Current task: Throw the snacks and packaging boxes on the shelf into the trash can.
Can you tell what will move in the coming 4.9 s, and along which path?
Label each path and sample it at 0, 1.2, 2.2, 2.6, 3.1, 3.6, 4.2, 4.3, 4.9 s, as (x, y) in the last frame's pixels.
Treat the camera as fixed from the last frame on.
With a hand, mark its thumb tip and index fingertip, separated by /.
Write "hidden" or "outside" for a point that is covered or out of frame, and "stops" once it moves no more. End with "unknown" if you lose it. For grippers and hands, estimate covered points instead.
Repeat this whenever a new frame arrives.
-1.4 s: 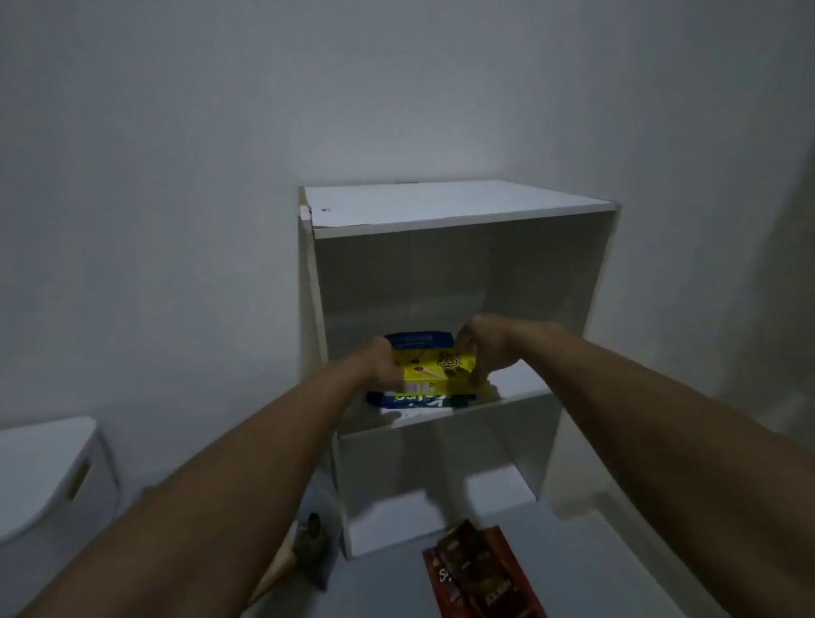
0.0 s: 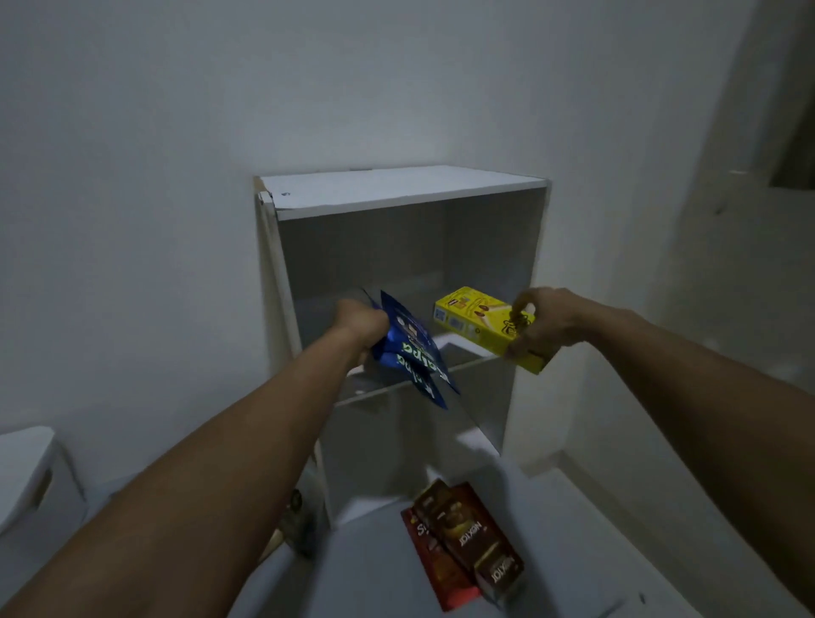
yellow snack box: (490, 327) outside outside stops
blue snack packets: (410, 349) outside outside stops
brown Nextar box: (469, 539) (469, 539) (469, 539) (457, 525) (479, 531) outside outside outside outside
red snack packet: (443, 561) (443, 561) (443, 561) (444, 561) (457, 571) outside outside outside outside
left hand: (379, 334)/(385, 329) outside (565, 583)/(578, 582) (422, 522)/(413, 519) (449, 542)/(441, 536) (613, 591)/(611, 594) outside outside outside
right hand: (502, 354)/(509, 313) outside (628, 616)/(643, 609) (465, 573)/(483, 517) (481, 565)/(499, 530) outside outside outside outside

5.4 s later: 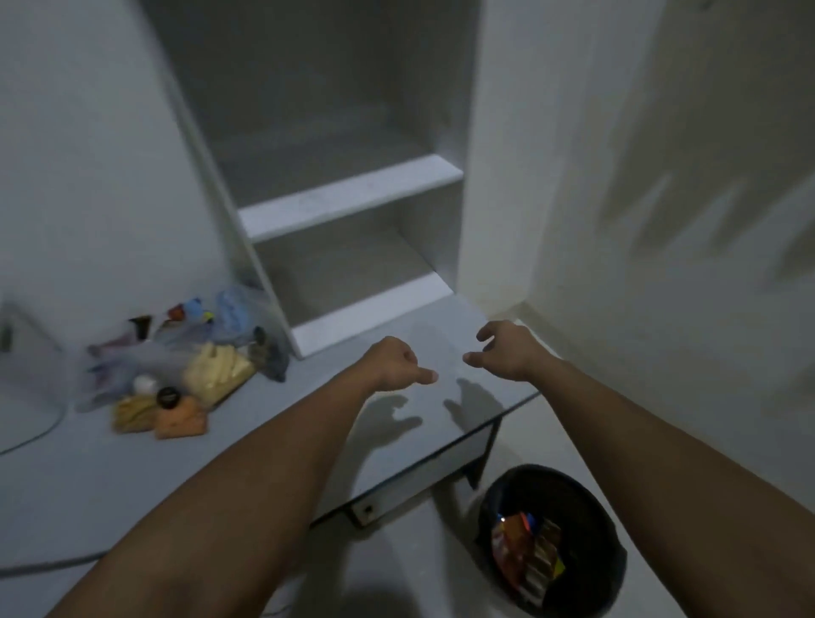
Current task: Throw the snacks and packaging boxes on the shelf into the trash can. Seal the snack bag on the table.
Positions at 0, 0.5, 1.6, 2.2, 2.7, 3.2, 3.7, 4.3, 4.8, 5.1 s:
zip bag of orange snacks: (176, 408) (176, 408) (170, 397) (82, 364) (16, 345) outside outside outside outside outside
left hand: (440, 372)/(418, 368) (175, 389)/(156, 396) (122, 369)/(128, 352) (2, 352)/(7, 340) outside outside outside outside outside outside
right hand: (462, 356)/(480, 338) (226, 366)/(255, 341) (201, 355)/(195, 360) (82, 325)/(84, 322) (24, 290)/(5, 290) (3, 267)/(5, 272) outside outside outside outside

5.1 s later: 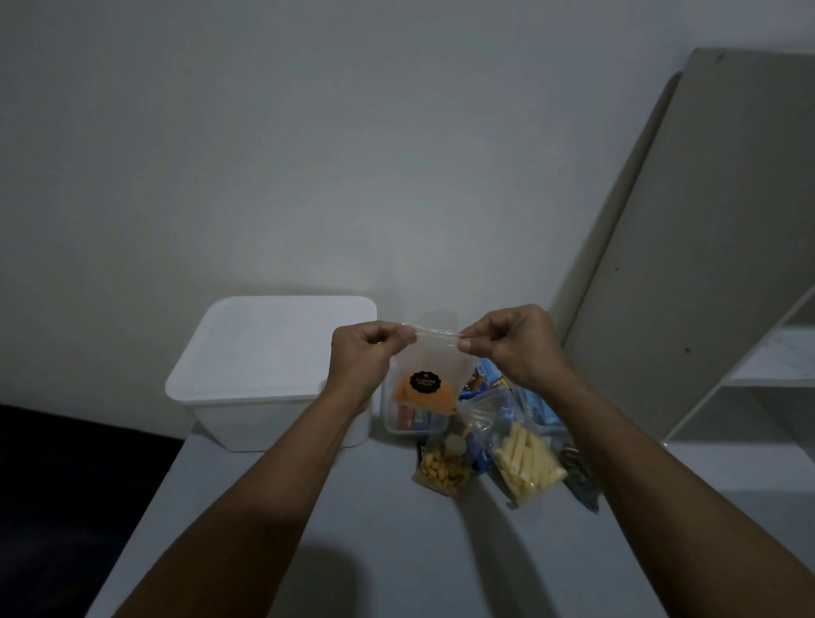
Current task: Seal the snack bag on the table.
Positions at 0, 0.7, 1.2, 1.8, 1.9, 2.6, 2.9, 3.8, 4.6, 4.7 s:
zip bag of orange snacks: (427, 375) (429, 384) (433, 394) (390, 433) (383, 442) (344, 445) (347, 435) (368, 450) stops
zip bag of small golden snacks: (444, 464) (444, 464) (444, 464) (444, 464) (444, 464) (444, 464) (444, 464) (438, 476) (436, 403) (433, 396)
left hand: (412, 333)/(413, 331) (421, 344)/(426, 347) (424, 362)/(427, 369) (372, 399)/(377, 400) (362, 407)/(371, 411) (336, 441)/(343, 441) (347, 433)/(340, 441) (430, 455)/(433, 459) (418, 363)/(419, 363) (424, 362)/(423, 357)
right hand: (458, 344)/(460, 336) (448, 361)/(452, 349) (451, 356)/(450, 367) (421, 404)/(436, 408) (420, 411)/(429, 416) (384, 416)/(384, 412) (435, 404)/(433, 395) (454, 441)/(453, 445) (454, 371)/(451, 356) (455, 368)/(454, 357)

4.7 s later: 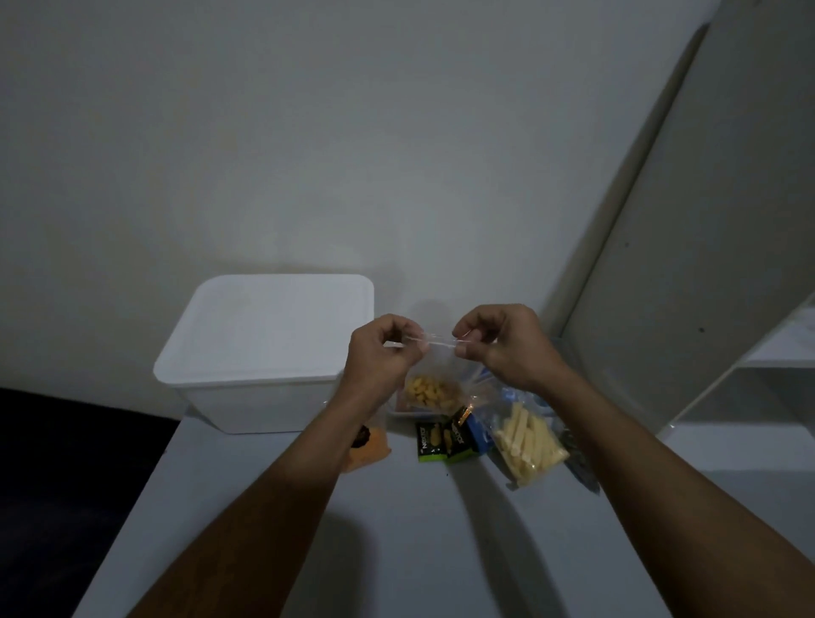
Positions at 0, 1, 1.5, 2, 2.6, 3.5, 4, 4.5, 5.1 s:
zip bag of small golden snacks: (433, 378) (448, 374) (445, 361) (437, 355) (431, 352) (430, 361) (402, 413) (372, 448) (380, 453)
zip bag of yellow sticks: (526, 437) (526, 437) (526, 437) (526, 437) (526, 437) (526, 437) (526, 437) (526, 437) (518, 422)
left hand: (424, 344)/(422, 338) (447, 323)/(446, 319) (439, 316)/(439, 313) (433, 313)/(431, 308) (427, 306)/(423, 303) (433, 321)/(431, 335) (379, 387)/(381, 385) (349, 437)/(336, 428) (468, 427)/(471, 426)
right hand: (456, 349)/(455, 338) (457, 323)/(457, 324) (453, 318)/(455, 320) (462, 320)/(464, 319) (469, 320)/(474, 317) (459, 321)/(458, 329) (424, 372)/(437, 377) (404, 410)/(397, 416) (517, 401)/(532, 400)

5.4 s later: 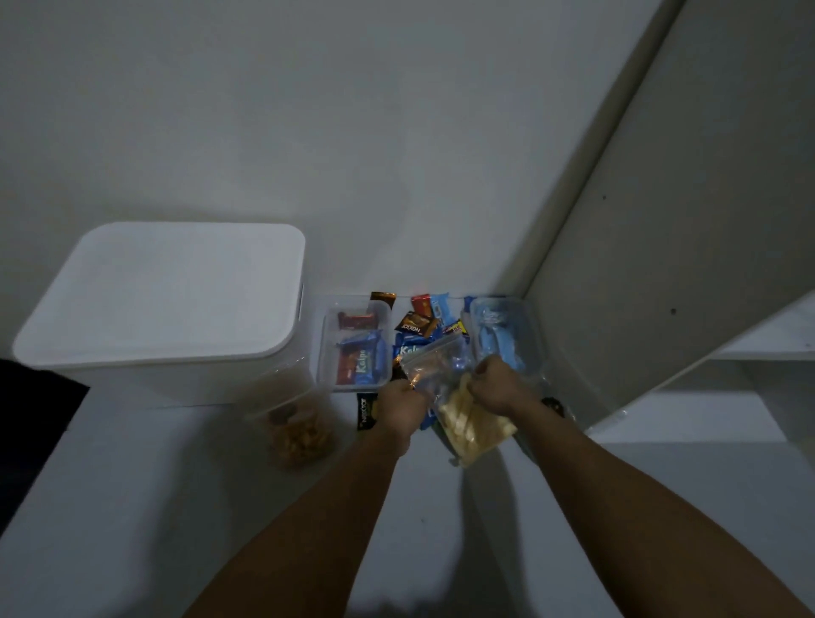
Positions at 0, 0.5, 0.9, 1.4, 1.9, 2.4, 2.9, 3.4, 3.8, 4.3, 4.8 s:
zip bag of yellow sticks: (461, 403) (446, 417) (391, 401) (370, 405) (365, 409) (365, 427) (357, 425) (339, 439) (343, 405) (343, 396) (335, 412)
left hand: (430, 397)/(429, 396) (409, 399)/(408, 394) (361, 343)/(351, 325) (353, 293)/(350, 287) (377, 274)/(367, 263) (392, 268)/(385, 262) (384, 262)/(385, 263) (388, 266)/(391, 262) (368, 254)/(368, 254) (349, 239)/(333, 239) (378, 265)/(376, 275)
right hand: (474, 380)/(477, 380) (466, 361)/(464, 355) (451, 327)/(432, 317) (451, 292)/(448, 288) (452, 270)/(459, 275) (445, 271)/(453, 269) (439, 275)/(446, 269) (419, 271)/(426, 277) (436, 276)/(440, 269) (447, 277)/(456, 270) (417, 293)/(431, 274)

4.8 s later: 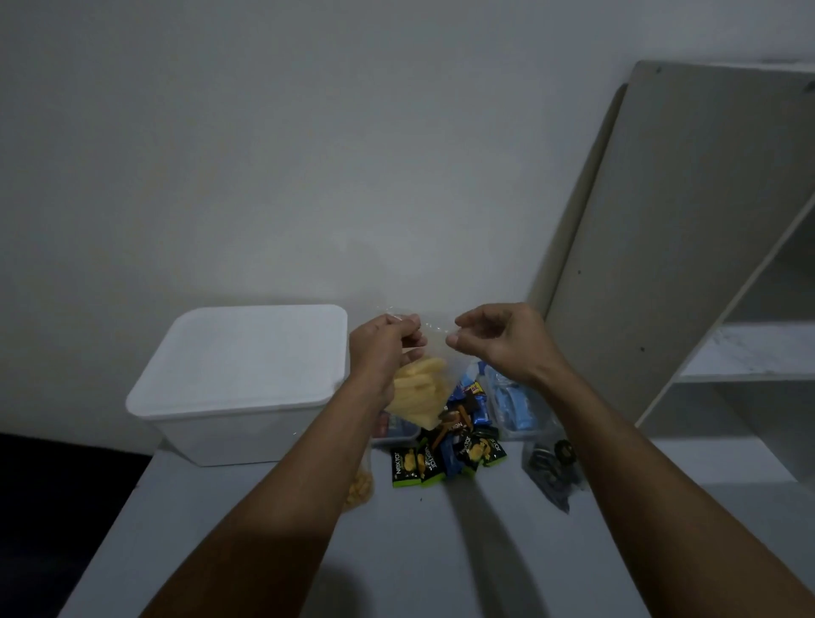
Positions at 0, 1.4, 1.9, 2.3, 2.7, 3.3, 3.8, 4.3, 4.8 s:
zip bag of yellow sticks: (419, 380) (340, 500) (379, 480) stops
zip bag of dark snacks: (553, 466) (553, 466) (553, 466) (553, 466) (564, 452) (555, 442) (543, 395) (496, 378) (476, 385)
left hand: (417, 321)/(417, 327) (314, 479)/(315, 471) (388, 424)/(385, 403) (505, 432)/(509, 428) (543, 432)/(545, 439) (538, 416)/(538, 431) (514, 352)/(511, 351) (493, 330)/(490, 325) (473, 329)/(471, 328)
right hand: (448, 337)/(455, 325) (386, 432)/(379, 439) (459, 413)/(451, 407) (579, 419)/(589, 402) (560, 442)/(567, 440) (576, 413)/(570, 415) (550, 348)/(552, 351) (515, 334)/(514, 319) (486, 332)/(487, 301)

